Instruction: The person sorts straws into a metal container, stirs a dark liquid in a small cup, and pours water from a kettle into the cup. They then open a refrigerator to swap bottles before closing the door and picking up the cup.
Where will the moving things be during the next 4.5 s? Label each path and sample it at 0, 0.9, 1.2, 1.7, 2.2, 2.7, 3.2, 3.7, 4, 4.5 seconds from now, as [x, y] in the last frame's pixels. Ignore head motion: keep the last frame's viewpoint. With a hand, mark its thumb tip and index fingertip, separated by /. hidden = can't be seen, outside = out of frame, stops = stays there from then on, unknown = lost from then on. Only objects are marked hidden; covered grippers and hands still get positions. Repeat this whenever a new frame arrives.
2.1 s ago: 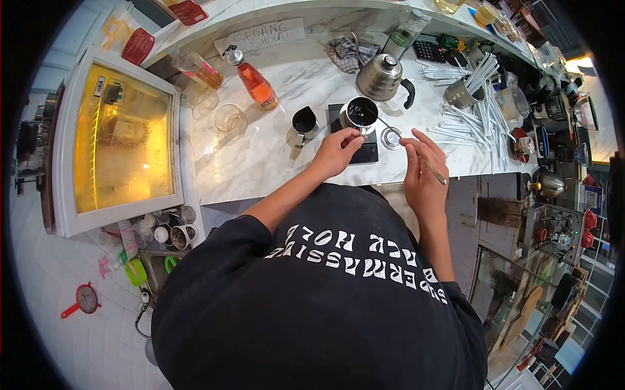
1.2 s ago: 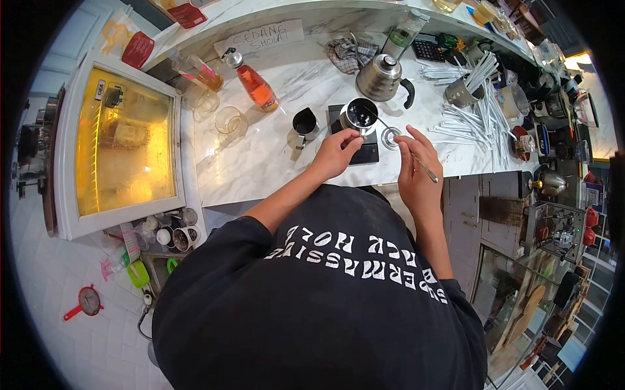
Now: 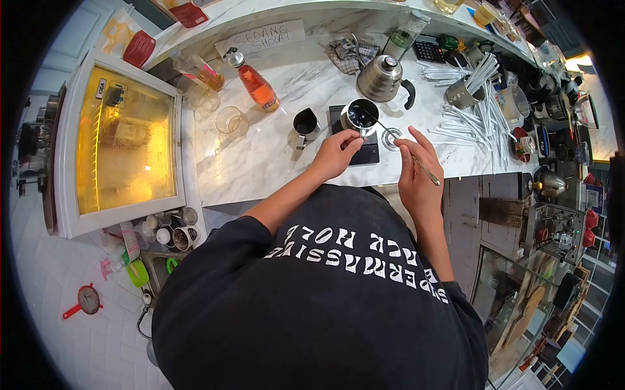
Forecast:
long metal bar spoon: [400, 141] [405, 144] [401, 146] [407, 146] [410, 139] [418, 128] [431, 126] [433, 117] [428, 113] [431, 111]
right hand: [403, 148]/[400, 144] [407, 150]/[403, 147] [405, 153]/[401, 150] [408, 152]/[405, 148] [413, 145]/[408, 140] [424, 132]/[414, 128] [436, 126]/[426, 124] [438, 117]/[428, 117] stops

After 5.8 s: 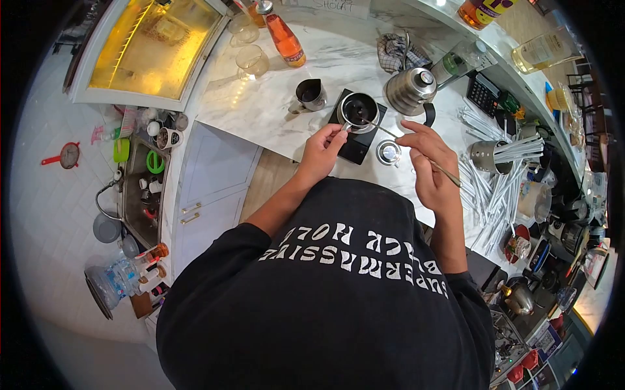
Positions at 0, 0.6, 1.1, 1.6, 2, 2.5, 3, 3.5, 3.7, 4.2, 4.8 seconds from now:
long metal bar spoon: [410, 147] [414, 143] [410, 143] [409, 141] [408, 142] [416, 142] [413, 146] [421, 140] [427, 143] [442, 150] [323, 61]
right hand: [416, 150]/[404, 145] [421, 148]/[410, 142] [415, 148]/[404, 143] [414, 146]/[403, 141] [415, 146]/[403, 141] [422, 148]/[411, 142] [418, 150]/[406, 145] [429, 141]/[414, 136] [437, 146]/[422, 141] [469, 161]/[446, 143] [329, 49]/[329, 62]

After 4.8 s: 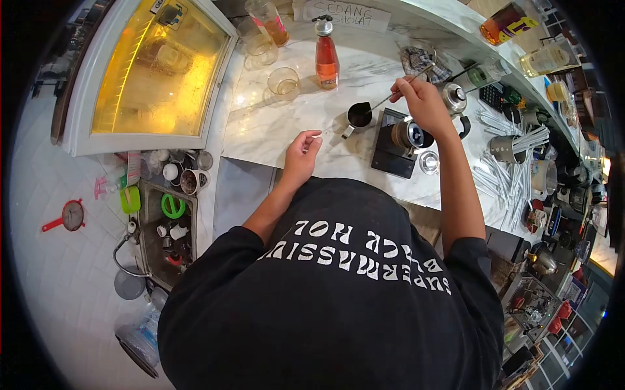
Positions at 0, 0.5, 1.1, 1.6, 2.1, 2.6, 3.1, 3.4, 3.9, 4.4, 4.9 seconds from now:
long metal bar spoon: [395, 92] [381, 78] [386, 80] stops
steel gooseneck kettle: [448, 100] [448, 100] [448, 100] [448, 100] [450, 113] [473, 148] [482, 197] [472, 208] [463, 210] stops
left hand: [320, 140]/[320, 133] [314, 129]/[315, 123] [319, 133]/[321, 127] [363, 148]/[362, 139] [394, 167]/[392, 158] [398, 165]/[394, 156] [403, 160]/[401, 151] stops
right hand: [399, 79]/[392, 90] [376, 70]/[378, 79] [410, 79]/[406, 82] [466, 122]/[471, 121] [461, 123]/[458, 132] [486, 167]/[483, 175] [493, 222]/[493, 227] [482, 230]/[482, 236] stops

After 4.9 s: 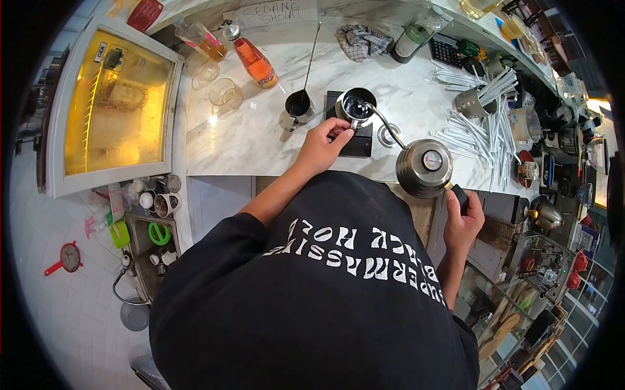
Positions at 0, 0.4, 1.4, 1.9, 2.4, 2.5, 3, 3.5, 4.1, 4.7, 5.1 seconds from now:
steel gooseneck kettle: [425, 169] [428, 171] [425, 173] [424, 168] [420, 168] [418, 165] [419, 159] [418, 117] [401, 87] stops
left hand: [350, 133]/[349, 129] [350, 135]/[349, 130] [350, 132]/[349, 129] [350, 132]/[349, 128] [351, 133]/[349, 128] [351, 133]/[349, 128] [348, 130]/[348, 126] [345, 129]/[344, 124] [332, 124]/[333, 122] [339, 127]/[339, 125] [342, 149]/[340, 143]
right hand: [449, 192]/[453, 195] [453, 196]/[457, 198] [448, 195]/[453, 199] [446, 189]/[451, 192] [443, 188]/[447, 191] [443, 185]/[448, 188] [451, 181]/[452, 184] [449, 135]/[447, 140] [425, 97]/[426, 105] [420, 102]/[427, 102] [392, 141]/[398, 131]

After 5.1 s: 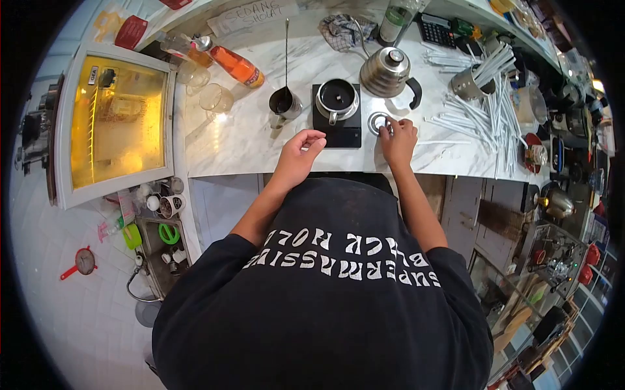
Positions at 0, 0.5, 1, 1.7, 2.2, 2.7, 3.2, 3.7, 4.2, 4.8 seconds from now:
small round metal lid: [380, 124] [380, 157] [379, 155] [378, 115] [335, 95] stops
white paper-wrapped straw: [439, 142] [439, 142] [439, 142] [439, 142] [439, 142] [439, 142] [431, 145] [495, 140] [508, 149] [510, 143]
left hand: [324, 143]/[323, 136] [326, 160]/[326, 153] [334, 162]/[334, 155] [324, 148]/[324, 141] [312, 141]/[315, 134] [314, 139]/[317, 135] [348, 144]/[348, 146] [445, 148]/[441, 141] [465, 141]/[467, 135] [466, 138]/[465, 137]
right hand: [383, 129]/[388, 119] [381, 162]/[395, 157] [387, 164]/[387, 176] [392, 129]/[385, 135] [353, 102]/[352, 114] [390, 120]/[386, 128] [440, 147]/[439, 141] [494, 132]/[495, 129] [517, 120]/[515, 116] [521, 118]/[519, 115]

